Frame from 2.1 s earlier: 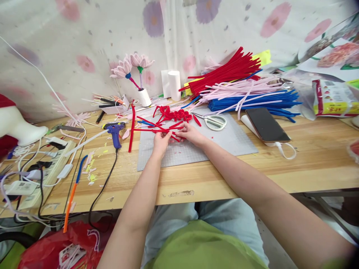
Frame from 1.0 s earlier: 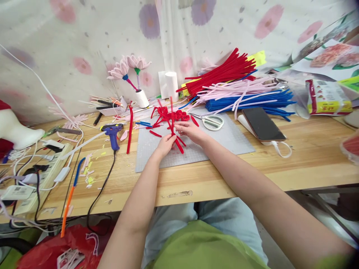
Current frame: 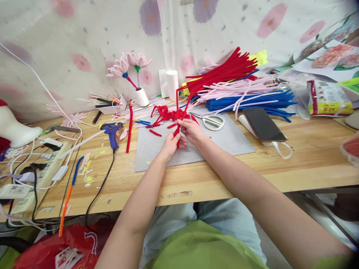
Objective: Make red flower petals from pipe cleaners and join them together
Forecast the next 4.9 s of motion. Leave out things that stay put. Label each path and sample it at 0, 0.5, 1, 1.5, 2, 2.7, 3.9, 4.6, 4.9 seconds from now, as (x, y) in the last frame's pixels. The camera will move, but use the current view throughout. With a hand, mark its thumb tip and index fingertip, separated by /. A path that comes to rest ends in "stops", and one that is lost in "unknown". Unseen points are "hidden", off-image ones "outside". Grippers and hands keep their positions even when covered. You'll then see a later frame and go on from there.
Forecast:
red pipe cleaner petal bundle: (179, 127) (180, 125) (182, 125) (180, 124) (181, 126) (178, 129) (170, 131) (173, 133) (171, 131)
left hand: (182, 132)/(181, 134) (179, 129)/(184, 134) (182, 129)/(183, 137) (181, 130)/(180, 134) (182, 133)/(182, 134) (180, 137)/(178, 136) (174, 130)/(173, 131) (178, 135)/(174, 130) (175, 133)/(171, 129)
right hand: (176, 121)/(179, 124) (178, 119)/(180, 121) (180, 118)/(182, 121) (178, 119)/(179, 120) (178, 120)/(182, 123) (175, 125)/(176, 127) (176, 132)/(178, 135) (177, 133)/(182, 136) (175, 135)/(177, 134)

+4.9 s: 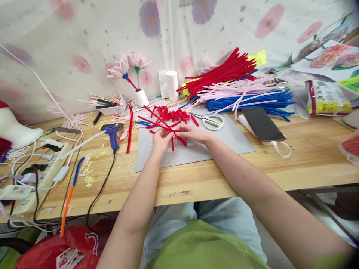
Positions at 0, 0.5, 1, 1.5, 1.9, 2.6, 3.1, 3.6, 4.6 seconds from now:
red pipe cleaner petal bundle: (171, 131) (172, 132) (175, 131) (174, 129) (173, 129) (172, 129) (171, 129) (170, 129) (179, 127)
right hand: (175, 135)/(178, 134) (175, 136)/(177, 133) (174, 131)/(177, 132) (175, 128)/(178, 126) (173, 129)/(178, 126) (174, 132)/(176, 130) (172, 133)/(176, 132) (172, 133)/(176, 131) (175, 126)/(177, 129)

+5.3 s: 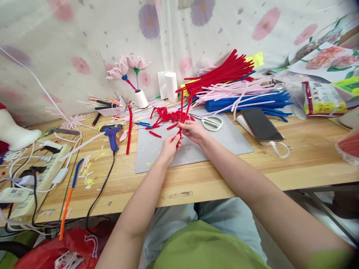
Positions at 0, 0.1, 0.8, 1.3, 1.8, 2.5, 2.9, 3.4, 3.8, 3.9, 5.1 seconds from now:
red pipe cleaner petal bundle: (181, 127) (180, 128) (179, 128) (179, 128) (174, 127) (142, 126) (149, 129) (163, 130) (165, 131) (164, 131) (168, 130)
short red pipe cleaner piece: (155, 134) (155, 134) (155, 134) (155, 134) (155, 134) (152, 136) (162, 137) (166, 137) (168, 139) (167, 138) hidden
left hand: (181, 134)/(183, 137) (181, 134)/(184, 137) (180, 130)/(182, 137) (180, 131)/(183, 134) (176, 130)/(177, 135) (144, 126)/(146, 131) (151, 129)/(154, 133) (164, 130)/(167, 132) stops
right hand: (178, 124)/(182, 126) (177, 125)/(179, 128) (175, 124)/(181, 127) (175, 125)/(178, 127) (172, 126)/(173, 128) (155, 134)/(156, 134) (166, 135)/(167, 137) (168, 136)/(170, 136) (170, 139)/(171, 138) (170, 139)/(171, 137) (175, 129)/(177, 124)

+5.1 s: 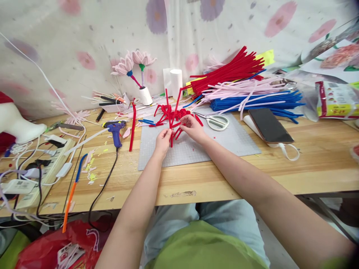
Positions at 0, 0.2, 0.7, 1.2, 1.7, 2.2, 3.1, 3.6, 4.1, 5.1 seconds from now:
red pipe cleaner petal bundle: (172, 128) (175, 130) (177, 130) (176, 129) (175, 128) (174, 126) (177, 128) (176, 128) (179, 127) (177, 129)
left hand: (170, 128)/(173, 132) (176, 130)/(178, 135) (179, 131)/(180, 135) (176, 131)/(178, 133) (176, 130)/(177, 134) (172, 131)/(174, 135) (174, 134)/(177, 138) (176, 133)/(179, 136) (176, 130)/(174, 129) (181, 133)/(177, 133)
right hand: (179, 127)/(181, 122) (177, 131)/(180, 123) (175, 131)/(175, 127) (177, 131)/(179, 126) (178, 130)/(179, 128) (192, 111)/(195, 114) (190, 116)/(192, 118) (175, 127)/(175, 127) (176, 125)/(179, 128) (175, 129)/(179, 132)

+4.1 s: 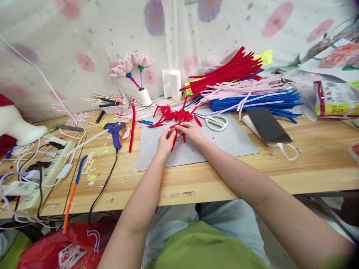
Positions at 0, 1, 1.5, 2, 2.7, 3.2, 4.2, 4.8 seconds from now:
red pipe cleaner petal bundle: (178, 128) (176, 130) (171, 131) (169, 130) (168, 129) (168, 130) (166, 130) (158, 130)
left hand: (175, 131)/(174, 129) (180, 134)/(176, 134) (174, 130)/(172, 132) (169, 127)/(170, 130) (168, 126)/(169, 129) (171, 128)/(171, 131) (167, 126)/(166, 131) (159, 123)/(159, 129)
right hand: (175, 126)/(178, 129) (174, 129)/(178, 132) (174, 132)/(175, 130) (175, 132)/(174, 132) (169, 134)/(171, 138) (173, 129)/(174, 136) (170, 133)/(173, 139) (171, 135)/(171, 138)

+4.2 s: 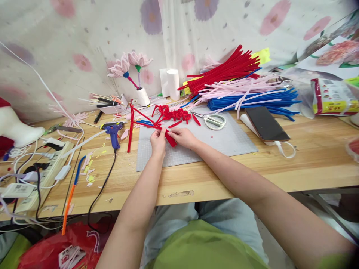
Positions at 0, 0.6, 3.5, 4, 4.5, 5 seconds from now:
red pipe cleaner petal bundle: (164, 130) (157, 130) (170, 128) (165, 128) (158, 125) (177, 126)
left hand: (165, 126)/(164, 131) (157, 123)/(158, 129) (149, 116)/(150, 119) (167, 125)/(171, 128) (159, 123)/(162, 126) (179, 133)/(180, 135)
right hand: (168, 133)/(171, 138) (169, 135)/(169, 138) (172, 129)/(171, 136) (165, 133)/(169, 139) (165, 141)/(169, 146) (173, 125)/(179, 128)

